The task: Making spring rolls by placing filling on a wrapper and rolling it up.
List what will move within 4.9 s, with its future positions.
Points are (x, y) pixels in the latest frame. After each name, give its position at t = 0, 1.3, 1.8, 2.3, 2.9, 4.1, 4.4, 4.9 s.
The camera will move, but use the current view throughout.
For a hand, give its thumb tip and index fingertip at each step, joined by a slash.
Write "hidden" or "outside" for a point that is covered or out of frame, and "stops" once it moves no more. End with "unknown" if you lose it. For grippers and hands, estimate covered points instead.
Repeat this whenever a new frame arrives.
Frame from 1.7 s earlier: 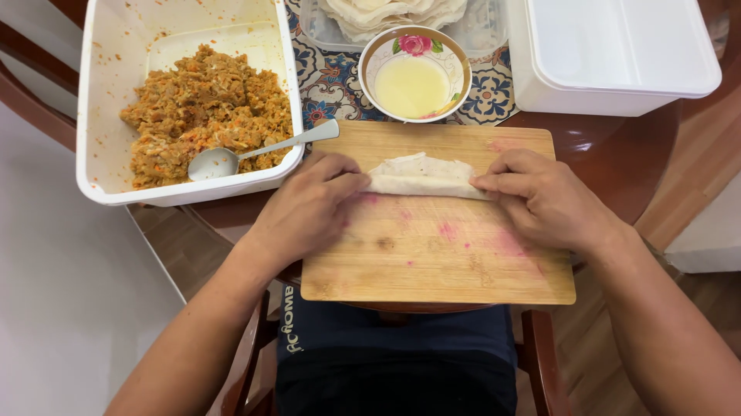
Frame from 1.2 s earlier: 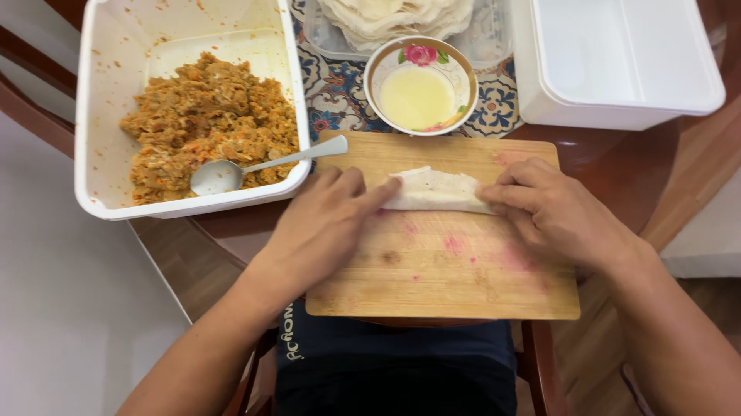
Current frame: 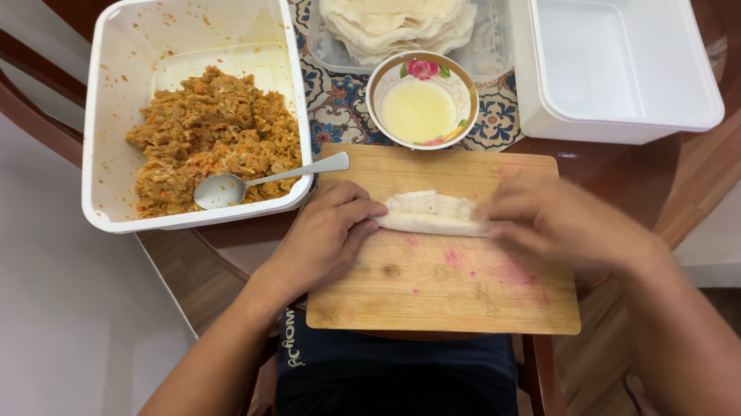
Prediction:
right hand: (494, 222)/(474, 212) (453, 123)/(418, 120) (439, 200)/(404, 203) (482, 149)/(429, 163) (491, 127)/(440, 138) (474, 129)/(435, 131) (484, 220)/(508, 234) (500, 234)/(466, 215)

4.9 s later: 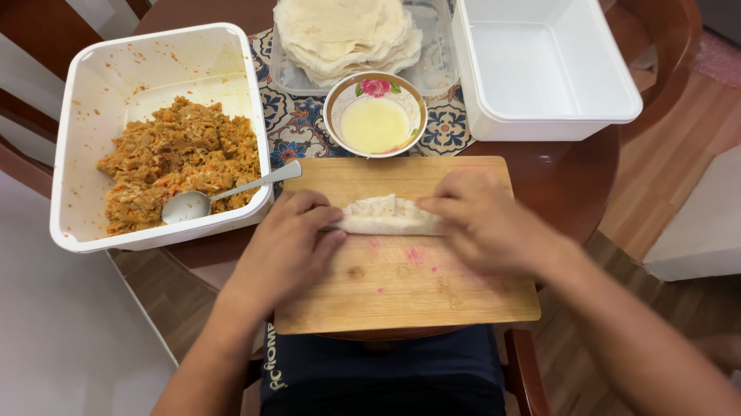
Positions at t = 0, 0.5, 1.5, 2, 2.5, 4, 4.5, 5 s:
rolled spring roll: (391, 221) (397, 220) (398, 205) (404, 200) (434, 152) (540, 40) (529, 110) hidden
left hand: (342, 235)/(342, 217) (370, 233)/(376, 208) (365, 203)/(368, 199) (395, 220)/(388, 195) (423, 179)/(430, 167) (347, 235)/(339, 226) (353, 244)/(351, 231) (360, 253)/(359, 237)
right hand: (456, 226)/(422, 211) (424, 237)/(415, 211) (426, 203)/(413, 197) (422, 213)/(412, 195) (459, 177)/(447, 154) (549, 67)/(549, 42) (547, 122)/(534, 107) (536, 136)/(519, 124)

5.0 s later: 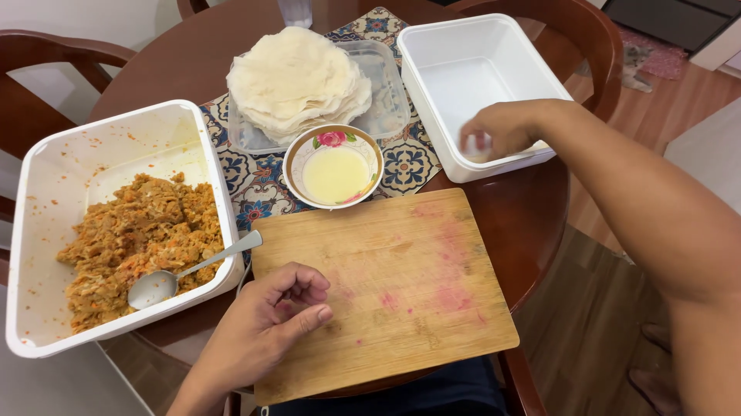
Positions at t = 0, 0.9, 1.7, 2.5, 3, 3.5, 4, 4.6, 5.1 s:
thin round spring roll wrapper: hidden hidden hidden (255, 80) (259, 73) (304, 107) (321, 319) (322, 296) (313, 312)
left hand: (326, 312)/(324, 293) (319, 327)/(319, 305) (283, 316)/(278, 299) (246, 325)/(243, 315) (255, 324)/(251, 316) (265, 308)/(262, 308) (282, 274)/(325, 265) (294, 274)/(298, 236) (268, 296)/(250, 239)
right hand: (488, 164)/(472, 153) (464, 164)/(454, 162) (481, 161)/(481, 149) (288, 97)/(289, 97) (285, 87)/(285, 90) (304, 52)/(308, 64) (343, 371)/(312, 370) (369, 276)/(360, 215) (349, 304)/(322, 245)

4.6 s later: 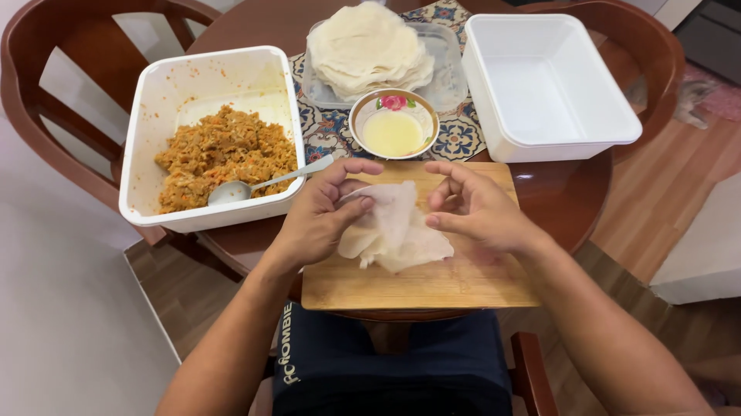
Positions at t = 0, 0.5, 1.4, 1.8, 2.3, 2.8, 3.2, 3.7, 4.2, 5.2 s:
thin round spring roll wrapper: (391, 229) (386, 235) (410, 241) (397, 232) stops
metal spoon: (261, 185) (261, 185) (261, 185) (261, 185) (265, 200) (237, 131) (250, 169) (254, 168) (240, 154) (230, 144)
left hand: (371, 205)/(379, 173) (363, 204)/(359, 152) (361, 215)/(370, 201) (357, 241)/(354, 208) (286, 218)/(309, 234) (283, 210)/(310, 229) (292, 204)/(310, 234) (290, 209)/(305, 218) (288, 210)/(302, 224) (287, 210)/(298, 228)
right hand: (431, 222)/(426, 171) (418, 234)/(394, 188) (450, 207)/(441, 196) (416, 174)/(410, 161) (302, 188)/(308, 192) (258, 125)/(251, 124) (283, 151)/(263, 164) (282, 147)/(270, 162) (273, 151)/(258, 154) (265, 136)/(238, 140)

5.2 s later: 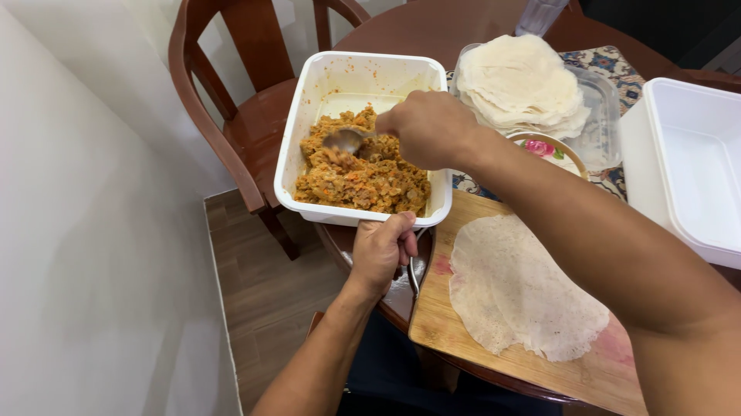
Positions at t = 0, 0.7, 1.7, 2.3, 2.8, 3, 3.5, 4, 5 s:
metal spoon: (369, 135) (373, 162) (585, 275) (601, 280) (435, 155) (385, 164) (393, 160) stops
portion of orange filling: hidden (334, 169) (541, 271) (521, 277) (521, 276) (520, 274) (532, 278) (536, 283) (526, 280)
left hand: (405, 214)/(412, 236) (404, 215)/(411, 236) (527, 275)/(515, 238) (539, 278)/(518, 230) (519, 286)/(518, 274) (518, 294)/(520, 262) (520, 286)/(519, 274) (529, 285)/(527, 281) (507, 288)/(502, 277)
right hand: (408, 138)/(379, 133) (401, 160)/(391, 168) (656, 300)/(611, 280) (666, 305)/(632, 289) (468, 153)/(463, 151) (438, 160)/(424, 156) (536, 299)/(534, 261) (543, 291)/(543, 281) (542, 295)/(541, 278)

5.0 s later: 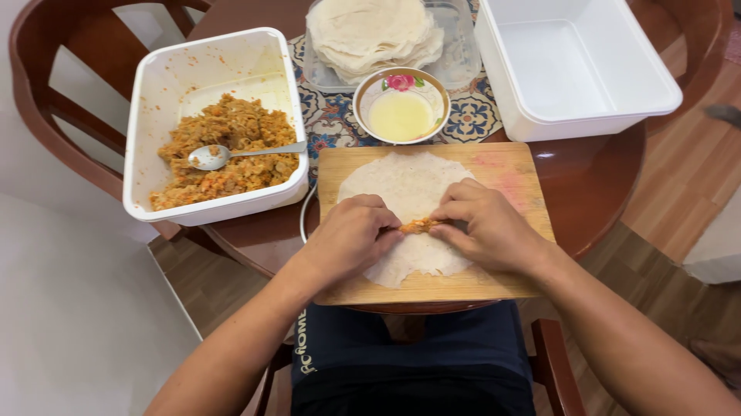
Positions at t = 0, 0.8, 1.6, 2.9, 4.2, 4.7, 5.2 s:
left hand: (401, 239)/(397, 230) (411, 240)/(406, 230) (412, 234)/(408, 232) (409, 242)/(402, 232) (409, 242)/(404, 218) (422, 236)/(418, 226) (380, 233)/(382, 209)
right hand: (434, 234)/(430, 219) (439, 238)/(432, 223) (426, 232)/(422, 225) (421, 238)/(422, 225) (428, 241)/(425, 218) (440, 235)/(439, 225) (454, 236)/(445, 222)

